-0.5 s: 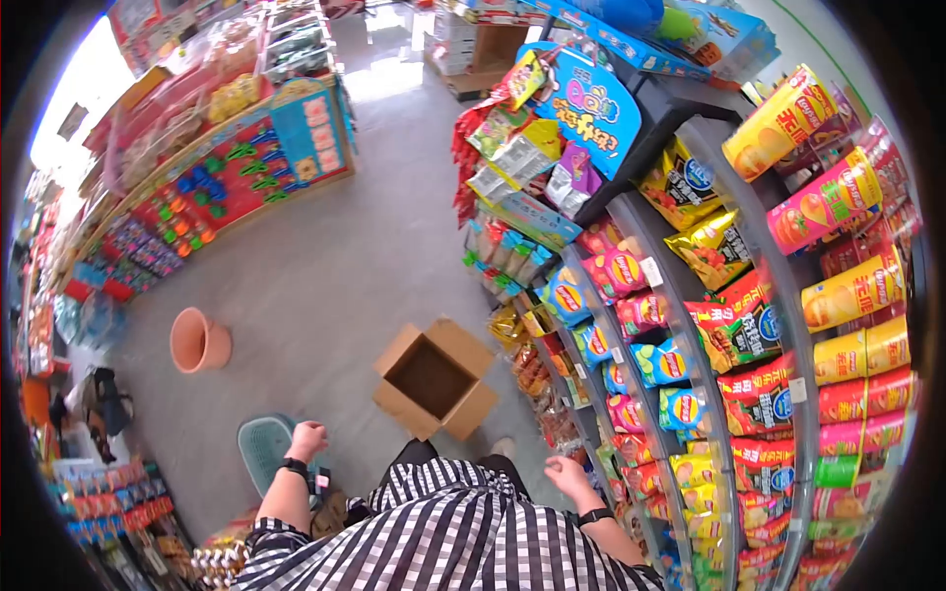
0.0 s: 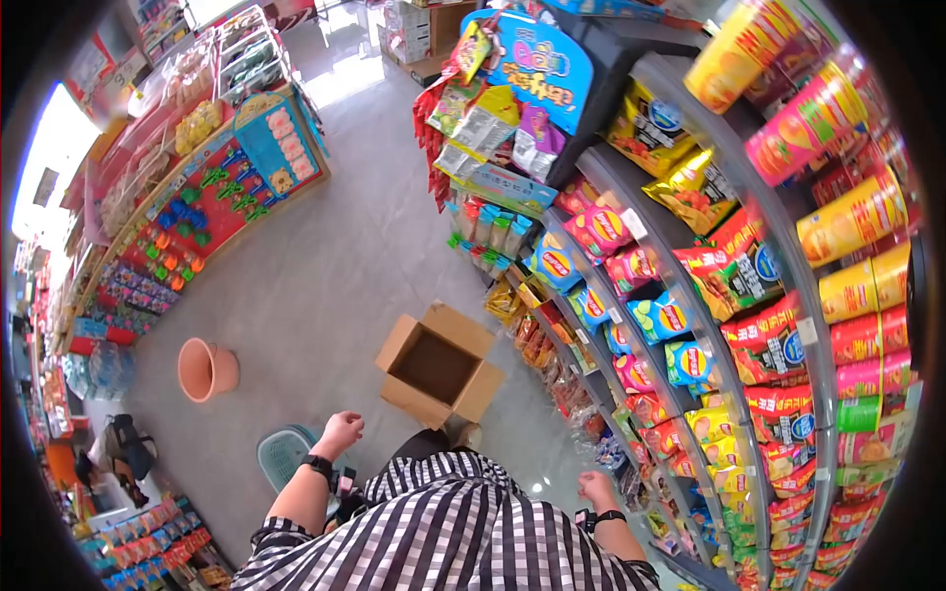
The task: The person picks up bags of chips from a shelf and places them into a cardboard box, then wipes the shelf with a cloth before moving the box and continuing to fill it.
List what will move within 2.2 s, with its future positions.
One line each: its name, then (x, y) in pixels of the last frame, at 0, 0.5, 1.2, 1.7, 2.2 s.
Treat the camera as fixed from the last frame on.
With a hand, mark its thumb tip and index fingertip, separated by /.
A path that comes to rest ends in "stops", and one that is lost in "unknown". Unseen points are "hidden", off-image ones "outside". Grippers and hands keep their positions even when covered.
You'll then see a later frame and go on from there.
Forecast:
left hand: (361, 423)/(361, 419) (341, 482)/(341, 480) (357, 477)/(354, 473) (363, 400)/(363, 396) (419, 346)/(415, 333)
right hand: (578, 479)/(579, 476) (569, 475)/(569, 470) (575, 482)/(574, 478) (552, 504)/(551, 509) (508, 389)/(519, 387)

